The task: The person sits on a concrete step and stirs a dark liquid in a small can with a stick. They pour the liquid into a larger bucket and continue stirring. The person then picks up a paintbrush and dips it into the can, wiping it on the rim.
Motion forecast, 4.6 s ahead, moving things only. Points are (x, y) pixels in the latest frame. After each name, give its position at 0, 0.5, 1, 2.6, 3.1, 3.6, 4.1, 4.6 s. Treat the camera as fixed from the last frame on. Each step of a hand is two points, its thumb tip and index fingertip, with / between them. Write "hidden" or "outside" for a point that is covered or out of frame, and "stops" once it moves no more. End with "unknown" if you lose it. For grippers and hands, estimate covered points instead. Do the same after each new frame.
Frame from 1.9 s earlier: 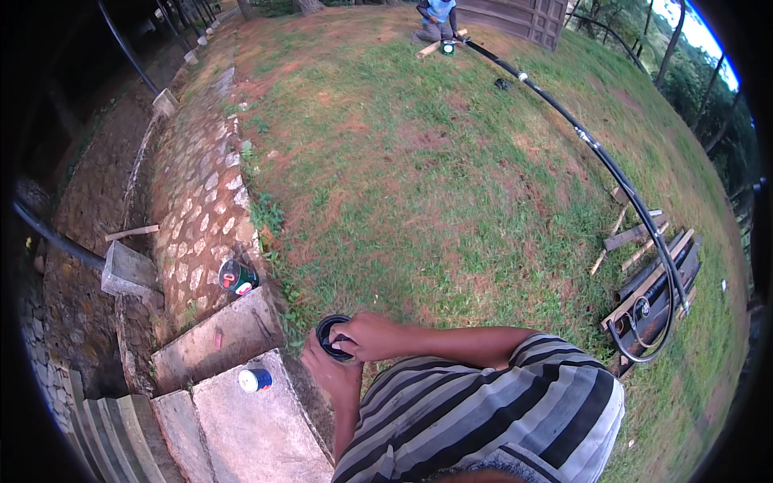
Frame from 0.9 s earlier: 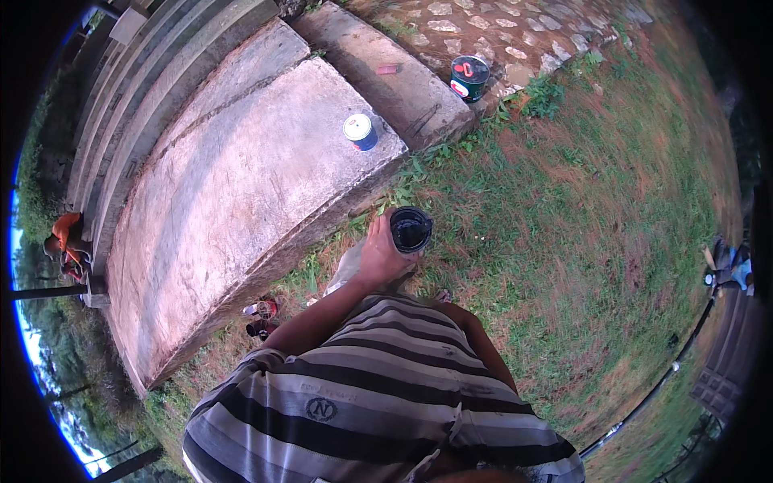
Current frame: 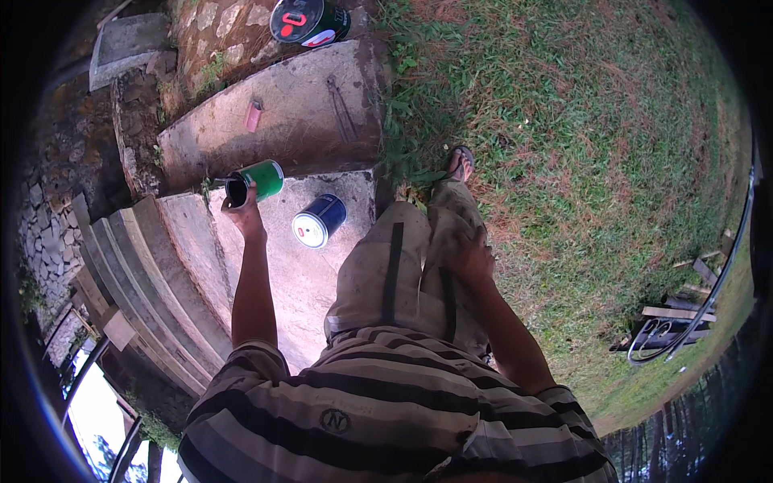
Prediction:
small green can of black paint: (254, 182) (281, 103) (296, 116) stops
paint-coated stirring stick: (227, 181) (259, 97) (287, 108) stops
left hand: (253, 183)/(230, 196) (282, 103)/(269, 103) (305, 184)/(282, 146) (332, 156)/(325, 144) (339, 162)/(335, 156) unknown
right hand: (445, 255)/(458, 231) (435, 255)/(457, 238) (458, 288)/(479, 278) (474, 265)/(496, 257) (498, 236)/(515, 245) (498, 205)/(513, 211) (296, 21)/(287, 5) (295, 14)/outside

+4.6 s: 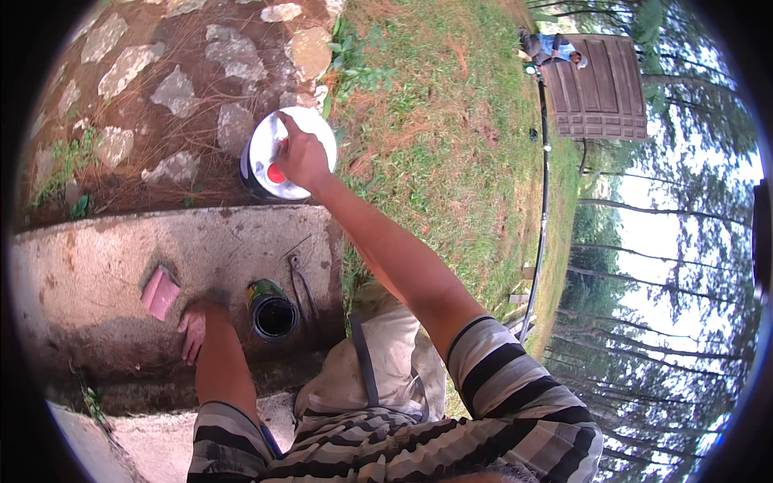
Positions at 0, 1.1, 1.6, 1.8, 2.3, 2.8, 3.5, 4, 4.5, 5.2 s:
large green tin with red handle and cap: (289, 153) (368, 309) (341, 317) (343, 318) (347, 318) (344, 318) (339, 319) (341, 318) (341, 309) (330, 297)
right hand: (283, 147)/(281, 116) (358, 326)/(327, 311) (324, 338)/(301, 324) (326, 338)/(302, 325) (331, 336)/(305, 324) (328, 336)/(304, 324) (323, 341)/(299, 325) (327, 342)/(300, 325) (324, 330)/(323, 328) (305, 324)/(308, 318)

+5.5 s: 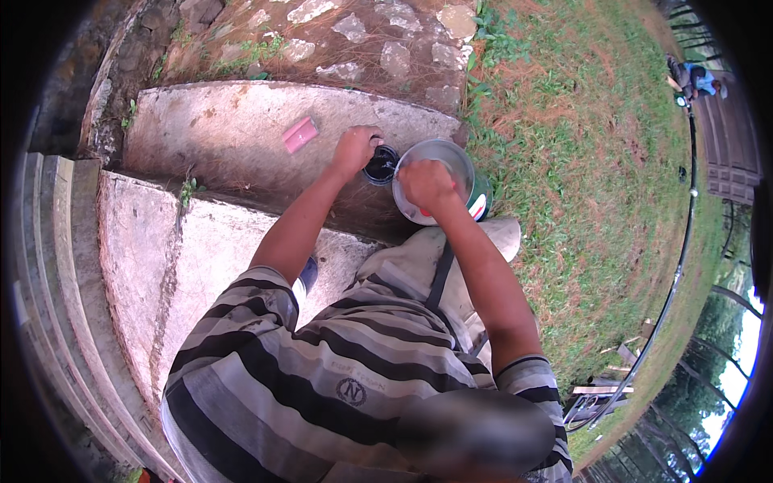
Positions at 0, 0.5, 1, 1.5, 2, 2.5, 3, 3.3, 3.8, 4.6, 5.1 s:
left hand: (379, 141)/(381, 137) (372, 141)/(373, 141) (373, 143)/(371, 141) (371, 157)/(366, 153) (364, 160)/(365, 158) (360, 159)/(359, 158) (363, 162)/(362, 159) (359, 167)/(359, 161) (359, 160)/(360, 155) (360, 160)/(362, 157) (358, 166)/(362, 157)
right hand: (404, 178)/(412, 181) (402, 177)/(408, 180) (400, 176)/(407, 180) (403, 177)/(408, 180) (401, 178)/(403, 181) (398, 176)/(399, 180) (397, 179)/(399, 183) (394, 184)/(396, 187) (393, 178)/(395, 182) (389, 180)/(392, 183) (387, 184)/(390, 188)

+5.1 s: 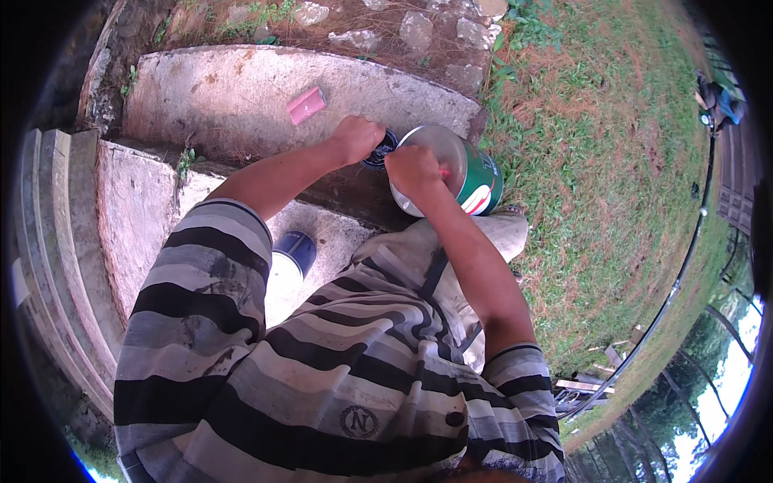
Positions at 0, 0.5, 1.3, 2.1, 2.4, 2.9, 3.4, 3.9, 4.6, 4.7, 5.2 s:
left hand: (367, 142)/(372, 134) (364, 137)/(367, 131) (360, 140)/(365, 133) (360, 139)/(362, 132) (362, 138)/(362, 131) (359, 139)/(361, 132) (359, 139)/(362, 131) (358, 140)/(357, 132) stops
right hand: (396, 166)/(399, 169) (398, 160)/(400, 163) (390, 163)/(397, 167) (396, 164)/(400, 168) (398, 165)/(402, 168) (397, 165)/(401, 168) (398, 165)/(400, 167) (387, 169)/(388, 170) (376, 164)/(383, 165) (378, 168)/(382, 165) (382, 166)/(383, 167)

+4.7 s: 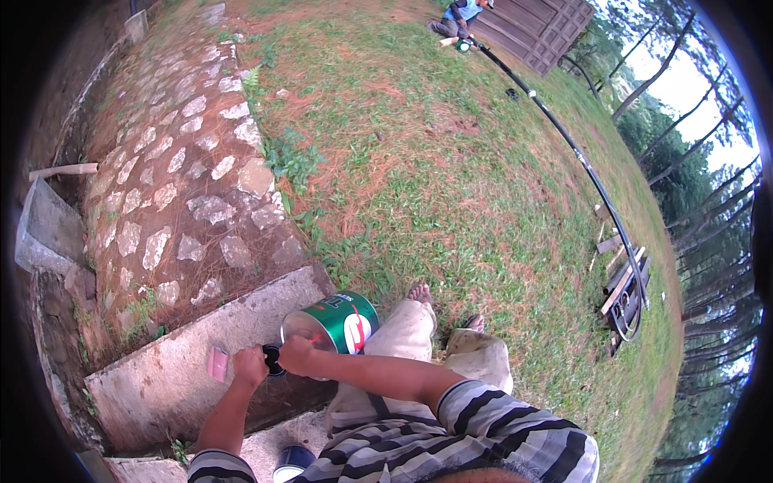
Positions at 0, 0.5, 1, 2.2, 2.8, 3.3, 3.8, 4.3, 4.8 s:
large green tin with red handle and cap: (331, 330) (332, 329) (329, 329) (316, 337) (319, 335) (309, 318) stops
left hand: (262, 361)/(258, 357) (262, 360)/(258, 356) (260, 361)/(257, 357) (266, 360)/(263, 354) (266, 359)/(264, 353) (265, 360)/(262, 355) (268, 362)/(256, 366) (353, 411)/(344, 385) (293, 362)/(255, 361)
right hand: (293, 368)/(294, 364) (293, 365)/(296, 365) (293, 368)/(294, 365) (299, 355)/(303, 353) (317, 335)/(312, 334) (311, 314)/(291, 306) (395, 317)/(389, 296) (402, 320)/(404, 300) (420, 351)/(424, 327)

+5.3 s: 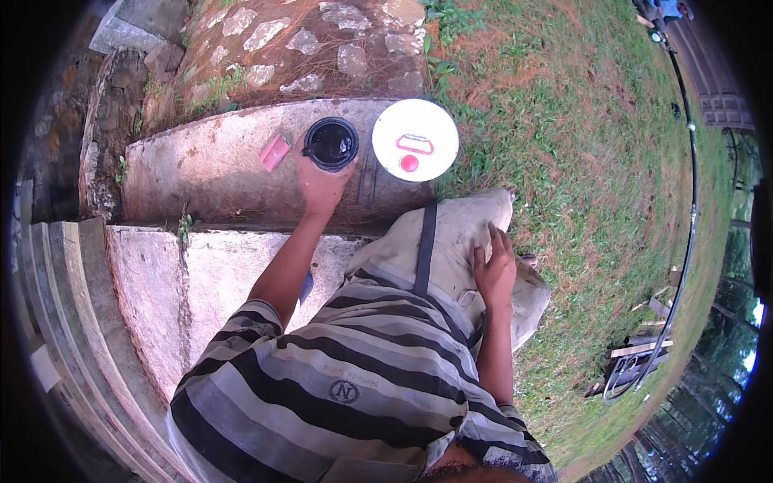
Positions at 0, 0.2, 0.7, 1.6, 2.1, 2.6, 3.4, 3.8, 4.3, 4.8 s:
small green can of black paint: (331, 144) (387, 134) (420, 143) (434, 150) (436, 136) (438, 145) (441, 147) (434, 147) (343, 149) (333, 167)
paint-coated stirring stick: (312, 151) hidden hidden (442, 141) (439, 141) (444, 151) (449, 153) (458, 144) (336, 123) (330, 155)
left hand: (358, 159)/(315, 133) (402, 158)/(363, 114) (435, 164)/(405, 119) (438, 179)/(415, 125) (432, 161)/(410, 114) (437, 172)/(415, 125) (437, 173)/(416, 120) (436, 172)/(410, 123) (362, 165)/(312, 139) (354, 179)/(313, 173)
right hand: (481, 242)/(495, 220) (437, 205)/(458, 168) (413, 153)/(423, 132) (439, 155)/(442, 147) (437, 184)/(430, 155) (441, 169)/(439, 156) (443, 179)/(440, 160) (442, 156)/(449, 139) (529, 208)/(551, 193) (530, 286)/(547, 281)

